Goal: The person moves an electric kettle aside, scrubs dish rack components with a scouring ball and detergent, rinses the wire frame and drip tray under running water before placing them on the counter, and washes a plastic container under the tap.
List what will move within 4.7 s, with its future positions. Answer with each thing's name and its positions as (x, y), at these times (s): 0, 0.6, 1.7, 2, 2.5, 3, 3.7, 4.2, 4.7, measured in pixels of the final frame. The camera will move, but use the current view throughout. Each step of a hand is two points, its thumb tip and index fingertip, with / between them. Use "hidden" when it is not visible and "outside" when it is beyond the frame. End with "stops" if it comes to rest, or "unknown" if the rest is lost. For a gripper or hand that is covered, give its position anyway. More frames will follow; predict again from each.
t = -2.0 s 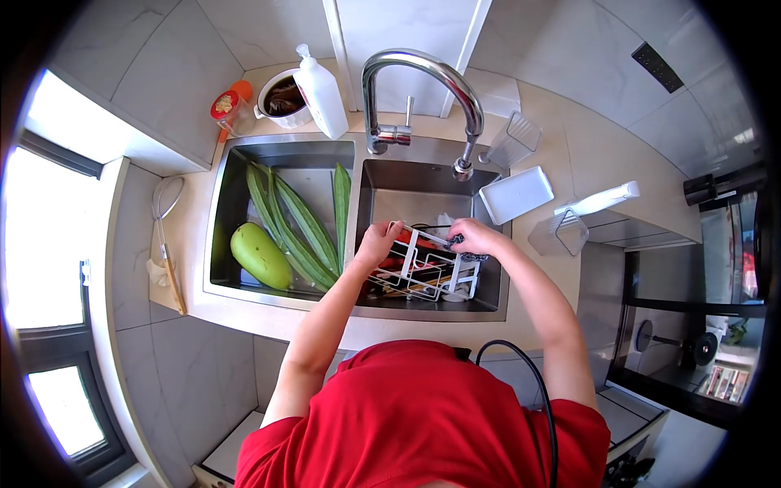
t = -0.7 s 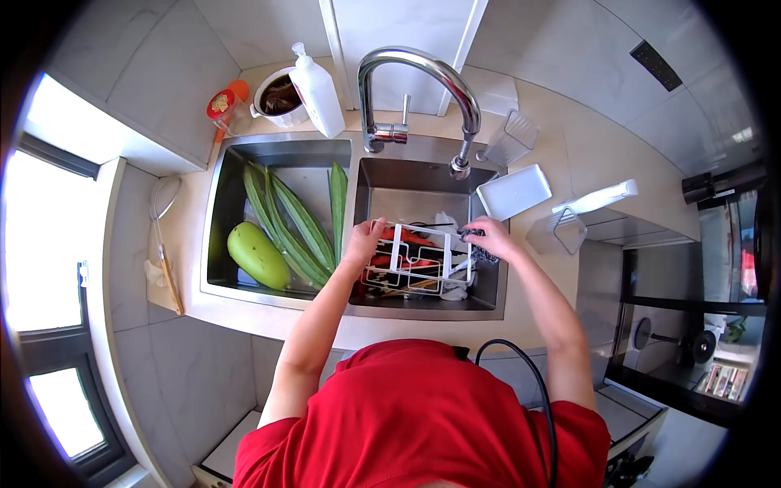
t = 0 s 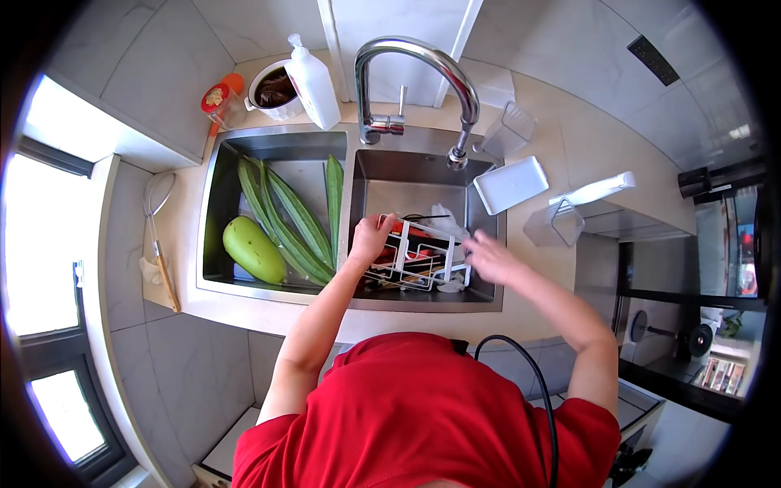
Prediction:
white wire rack frame: (419, 255) (421, 257) (412, 256) (417, 259) (414, 256) (412, 252) (433, 249) (422, 230) (413, 227)
steel scouring ball: (473, 248) (476, 245) (423, 243) (399, 233) (391, 213) (401, 215) (424, 198) (459, 215) (444, 217)
left hand: (394, 216)/(387, 224) (401, 218)/(391, 226) (387, 211)/(386, 225) (379, 211)/(388, 229) (378, 214)/(393, 230) (385, 210)/(394, 231) (400, 206)/(428, 223) (429, 191)/(449, 199) (427, 206)/(430, 213)
right hand: (478, 257)/(473, 257) (480, 258)/(473, 255) (436, 261)/(421, 253) (408, 254)/(396, 247) (398, 234)/(394, 234) (420, 225)/(413, 225) (429, 217)/(421, 215) (447, 216)/(449, 211) (431, 224)/(437, 218)

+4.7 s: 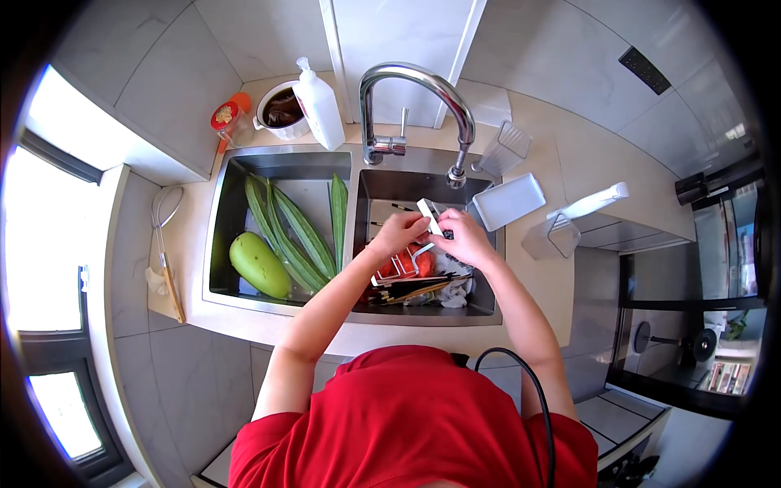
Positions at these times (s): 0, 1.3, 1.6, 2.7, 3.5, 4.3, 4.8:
white wire rack frame: (415, 243) (427, 222) (431, 224) (427, 226) (420, 229) (427, 223) (429, 228)
steel scouring ball: (444, 233) (419, 213) (409, 220) (413, 227) (464, 224) (452, 264) (451, 284)
left hand: (428, 222)/(431, 229) (389, 215)/(400, 230) (390, 218)/(403, 232) (390, 220)/(412, 228) (383, 219)/(406, 227) (383, 213)/(406, 222) (382, 212)/(409, 219)
right hand: (432, 240)/(437, 234) (417, 230)/(416, 215) (408, 239)/(408, 226) (415, 240)/(414, 225) (468, 215)/(469, 205) (453, 273)/(452, 269) (450, 244)/(453, 245)

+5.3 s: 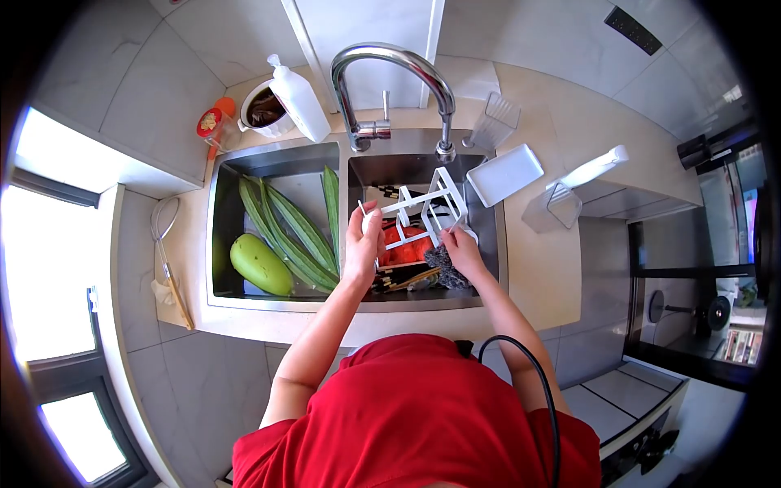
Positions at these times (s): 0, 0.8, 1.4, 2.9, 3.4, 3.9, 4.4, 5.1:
white wire rack frame: (417, 217) (409, 200) (425, 201) hidden (394, 205) (398, 216) (395, 222) (401, 232)
steel scouring ball: (445, 267) (409, 232) (404, 233) (390, 244) (461, 264) stops
chrome gooseneck faucet spout: (400, 57) (400, 57) (400, 57) (400, 57) (400, 57) (359, 99) (371, 94) (371, 94)
right hand: (443, 232)/(444, 234) (407, 245)/(403, 236) (402, 241)/(399, 233) (398, 252)/(397, 239) (467, 209)/(460, 192) (416, 206)/(398, 185) (383, 117)/(380, 105) (433, 196)/(423, 192)

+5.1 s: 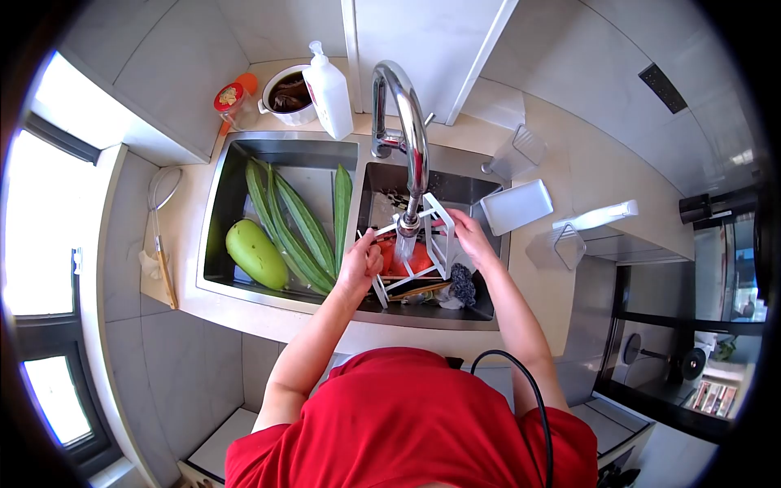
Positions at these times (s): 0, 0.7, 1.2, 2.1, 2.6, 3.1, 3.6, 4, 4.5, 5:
white wire rack frame: (412, 249) (399, 253) (414, 255) (438, 248) (417, 240) (411, 235) (415, 225) (437, 228) (439, 226) (431, 226)
chrome gooseneck faucet spout: (406, 104) (423, 92) (436, 82) (446, 91) stops
left hand: (370, 230)/(374, 245) (373, 248)/(378, 260) (389, 235)/(391, 250) (440, 205)/(438, 215) (404, 197)/(398, 209) (379, 201)/(378, 215) (384, 205)/(389, 219) (411, 198)/(414, 214) (415, 197)/(415, 212) (397, 196)/(404, 213)
right hand: (450, 218)/(440, 212) (428, 209)/(432, 202) (445, 216)/(441, 204) (466, 238)/(471, 236) (461, 194)/(452, 207) (421, 249)/(418, 247) (437, 232)/(431, 232) (460, 245)/(454, 247) (437, 260)/(440, 257) (430, 217)/(419, 231)

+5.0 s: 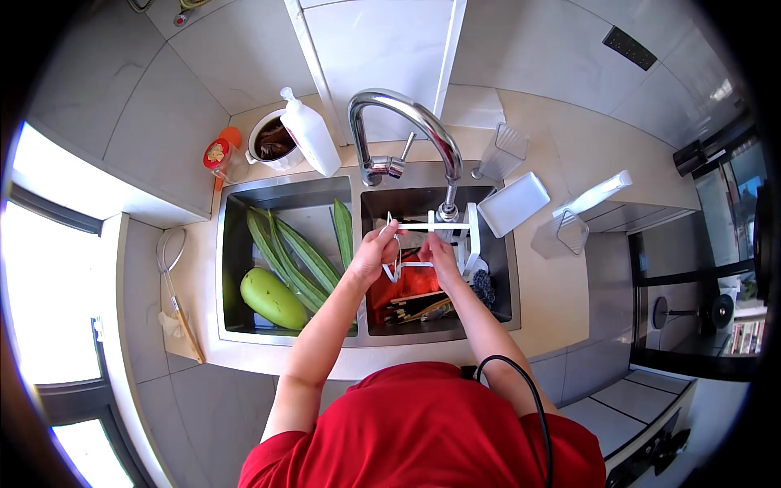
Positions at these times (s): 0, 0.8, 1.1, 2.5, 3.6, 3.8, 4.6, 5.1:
white wire rack frame: (432, 243) (429, 270) (439, 264) (464, 247) (446, 253) (432, 248) (420, 259) (418, 257)
left hand: (393, 221)/(404, 236) (397, 255)/(405, 260) (408, 274)/(416, 254) (439, 240)/(444, 243) (422, 224)/(426, 222) (402, 214)/(409, 214) (384, 238)/(382, 223) (380, 245)/(380, 232)
right hand: (431, 234)/(423, 249) (428, 260)/(421, 255) (423, 265)/(416, 254) (457, 255)/(453, 242) (438, 264)/(431, 257) (431, 255)/(422, 251) (466, 237)/(462, 236) (513, 222)/(524, 219)

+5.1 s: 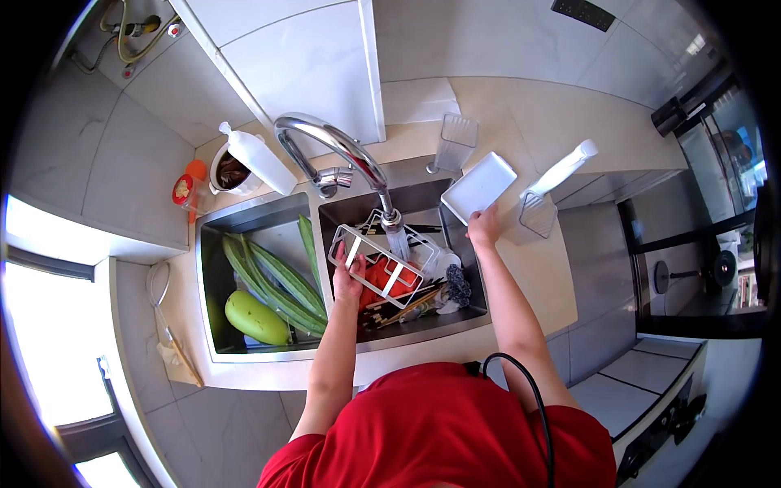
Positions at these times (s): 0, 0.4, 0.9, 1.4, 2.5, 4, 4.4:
white wire rack frame: (383, 261) (383, 253) (349, 227) stops
white rectangular drip tray: (478, 188) (461, 216) (395, 243) (377, 245) (374, 254) (387, 246) (384, 247)
left hand: (344, 255)/(343, 242) (342, 255)/(350, 254) (379, 259)/(385, 253) (370, 262)/(367, 250) (365, 274)/(364, 261) (372, 263)/(373, 257) (372, 263)/(375, 259)
right hand: (476, 212)/(488, 207) (471, 249)/(487, 228) (418, 272)/(427, 244) (400, 263)/(399, 247) (394, 253)/(390, 248) (404, 250)/(402, 239) (406, 236)/(402, 232)

